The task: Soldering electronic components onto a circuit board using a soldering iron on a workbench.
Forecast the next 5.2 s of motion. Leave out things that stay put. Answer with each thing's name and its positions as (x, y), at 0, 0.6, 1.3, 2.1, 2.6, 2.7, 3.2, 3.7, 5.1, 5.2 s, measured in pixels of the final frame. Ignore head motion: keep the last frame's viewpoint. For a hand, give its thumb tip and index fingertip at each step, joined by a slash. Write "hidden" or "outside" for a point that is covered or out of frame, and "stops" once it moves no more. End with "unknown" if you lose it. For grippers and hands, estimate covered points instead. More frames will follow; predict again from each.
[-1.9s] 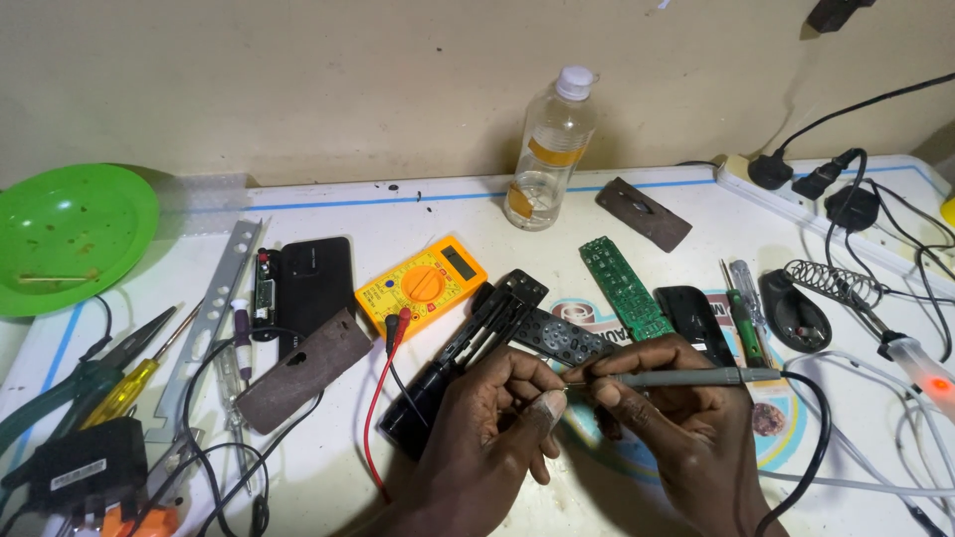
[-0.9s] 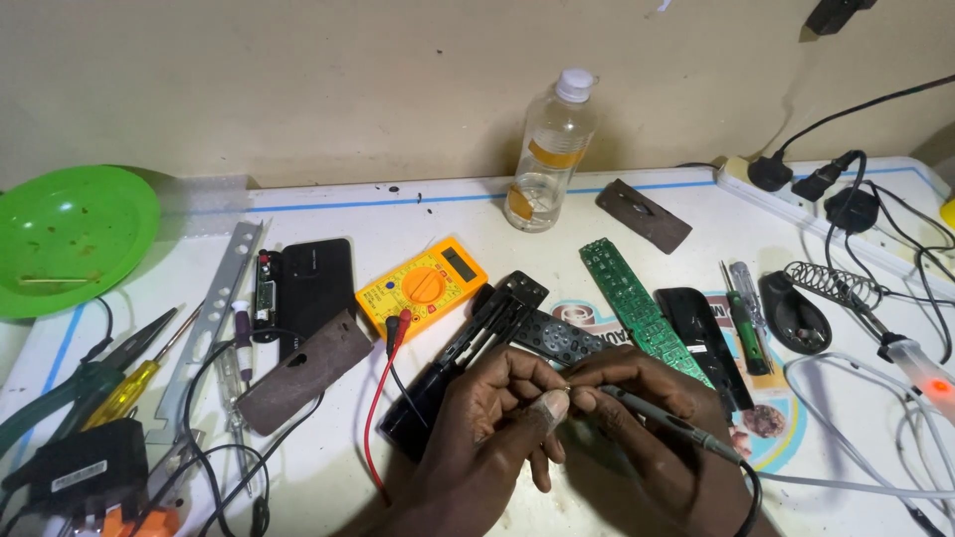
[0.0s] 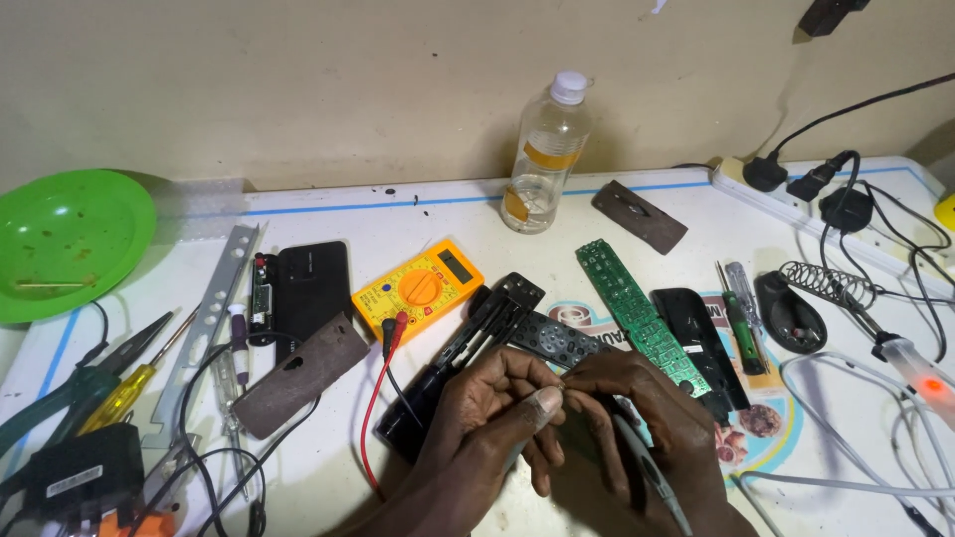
grey test probe with black cable: (645, 459) (703, 375) (705, 355) (680, 365) (675, 366) stops
right hand: (589, 423)/(571, 393) (621, 360)/(614, 348) (622, 367)/(615, 352) (597, 386)/(595, 376) (590, 384)/(592, 369) (589, 380)/(592, 371) (593, 380)/(594, 370) (592, 379)/(595, 370) (589, 378)/(589, 369) (589, 378)/(588, 366)

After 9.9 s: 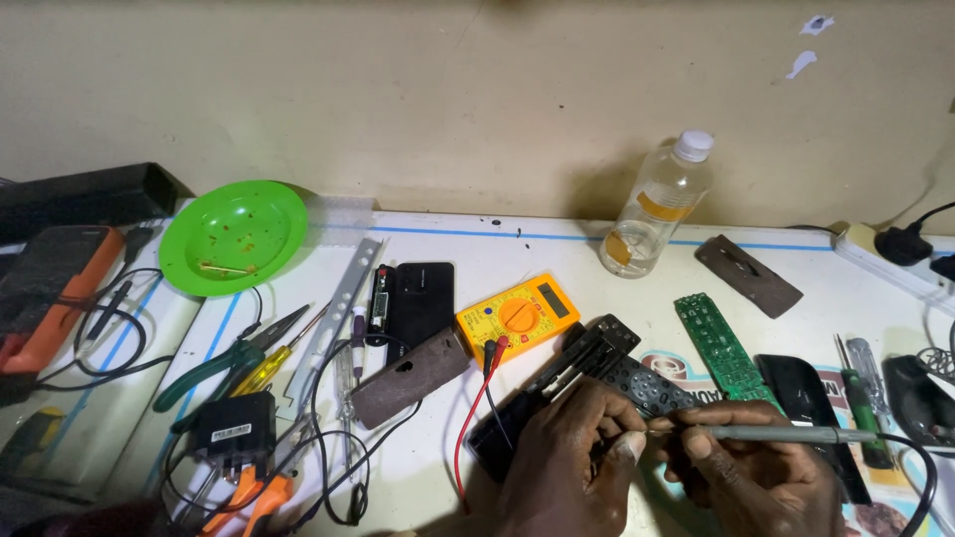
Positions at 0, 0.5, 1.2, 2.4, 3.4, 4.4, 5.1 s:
grey test probe with black cable: (779, 434) (796, 435) (759, 468) (795, 441) (783, 435) stops
right hand: (692, 433)/(685, 421) (703, 429)/(696, 418) (662, 447)/(657, 434) (700, 445)/(697, 398) (707, 435)/(687, 418) (704, 438)/(689, 417) (700, 437)/(682, 424)

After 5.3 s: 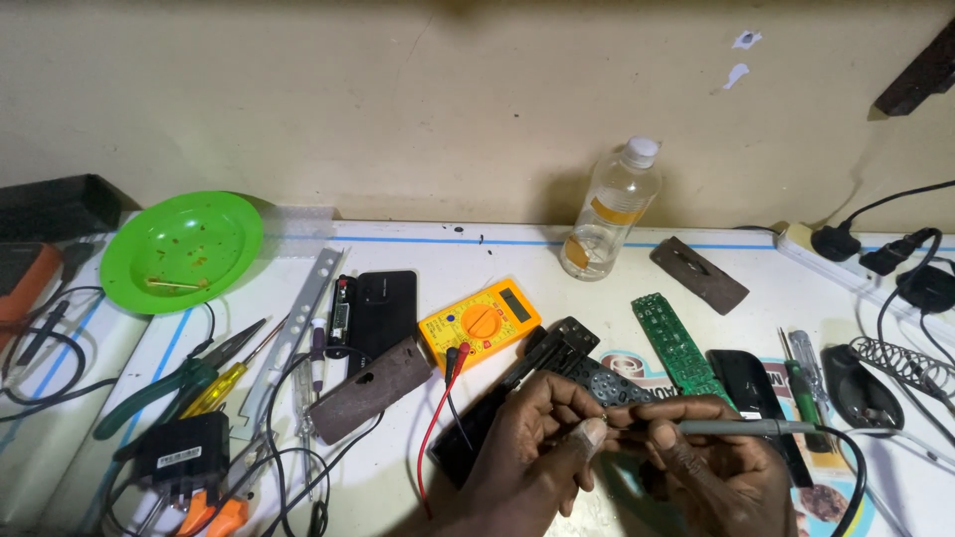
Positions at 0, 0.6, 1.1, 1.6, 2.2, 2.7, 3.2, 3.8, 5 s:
grey test probe with black cable: (731, 428) (750, 422) (709, 421) (810, 380) (727, 404) (646, 439) (746, 397) (748, 424) (804, 442)
long green and brown circuit board: (679, 351) (679, 351) (679, 351) (679, 351) (690, 355) (654, 352) (637, 361) stops
glossy black remote cover: (751, 397) (751, 397) (751, 397) (751, 397) (751, 397) (751, 397) (734, 392) (749, 374) (749, 374)
tiny electronic component with wire leads: (607, 419) (617, 430) (596, 409) (623, 446) (616, 439) (613, 437) (609, 432) (609, 433) (621, 430)
left hand: (600, 423)/(596, 420) (610, 440)/(609, 428) (586, 419)/(589, 407) (615, 457)/(617, 450) (610, 445)/(610, 436) (607, 444)/(605, 440) (603, 437)/(601, 432) (603, 437)/(601, 433) (614, 440)/(612, 431)
right hand: (657, 431)/(639, 414) (638, 444)/(666, 425) (636, 436)/(641, 437) (762, 382)/(749, 389) (711, 430)/(752, 446) (642, 453)/(639, 434) (738, 453)/(743, 406) (735, 437)/(736, 433) (684, 437)/(765, 470)

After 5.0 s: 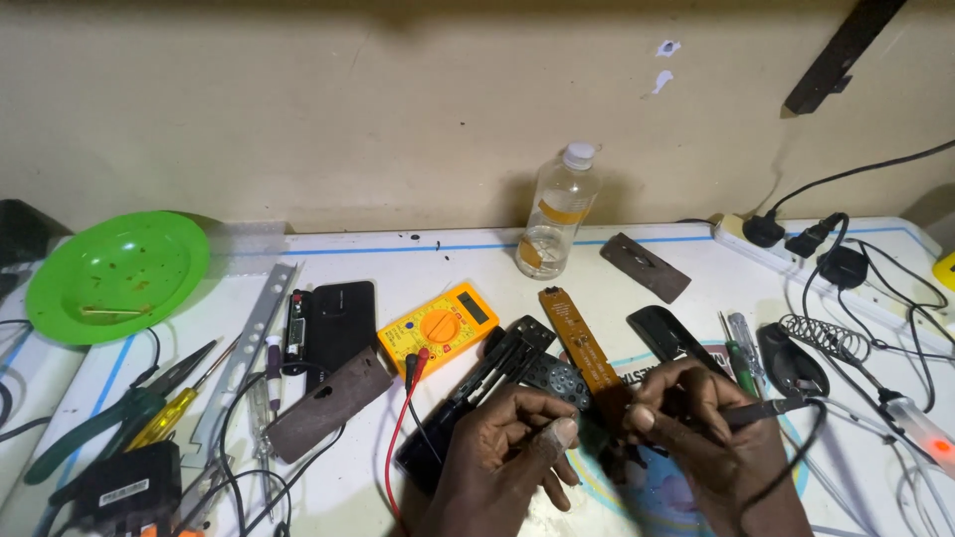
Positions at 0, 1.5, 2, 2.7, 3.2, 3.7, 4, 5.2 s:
grey test probe with black cable: (742, 413) (712, 430) (714, 437) (710, 439) (706, 434) (697, 438) (700, 436) (709, 438)
tiny electronic component with wire leads: (579, 418) (584, 427) (588, 431) (584, 430) (586, 439) (579, 442) (582, 436) (586, 431)
left hand: (573, 428)/(571, 420) (577, 430)/(572, 429) (579, 434)/(576, 434) (577, 436)/(578, 435) (580, 446)/(578, 448) (570, 443)/(568, 446) (574, 442)/(572, 443) (582, 438)/(577, 442)
right hand: (638, 419)/(711, 443) (601, 437)/(673, 451) (599, 441)/(673, 453) (597, 445)/(665, 452) (593, 455)/(666, 453) (588, 464)/(653, 461) (594, 455)/(662, 456) (599, 445)/(668, 450)

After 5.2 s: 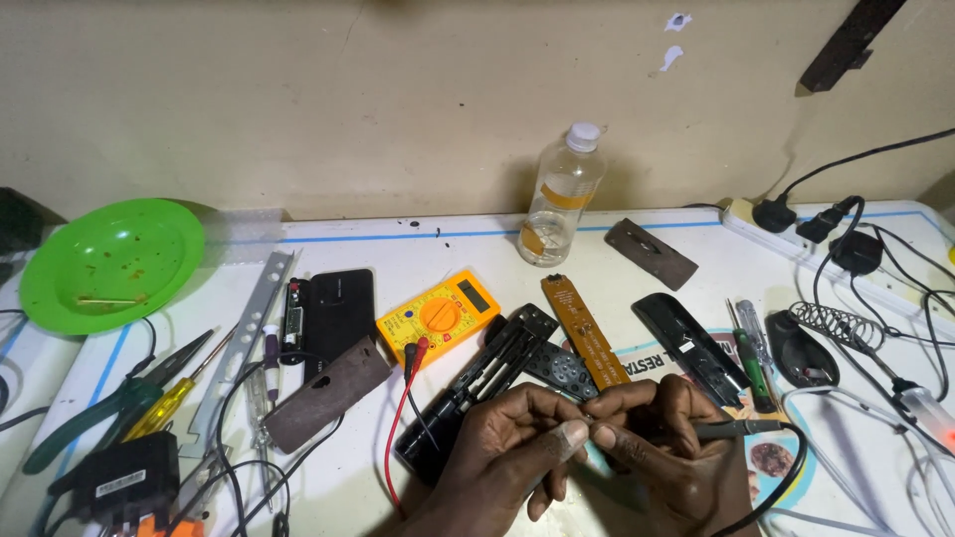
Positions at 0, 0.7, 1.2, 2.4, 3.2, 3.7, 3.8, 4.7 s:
grey test probe with black cable: (716, 430) (726, 419) (715, 426) (714, 434) (714, 438) (713, 453) (712, 457) (704, 466)
left hand: (585, 429)/(580, 434) (569, 411)/(596, 399) (582, 439)/(578, 432) (579, 427)/(575, 445) (581, 433)/(578, 440) (586, 432)/(577, 443) (585, 432)/(576, 445) (572, 432)/(568, 445)
right hand: (603, 437)/(673, 442) (611, 424)/(686, 436) (603, 424)/(677, 441) (599, 436)/(671, 448) (600, 431)/(666, 451) (600, 432)/(676, 469) (601, 433)/(664, 473) (593, 447)/(669, 477)

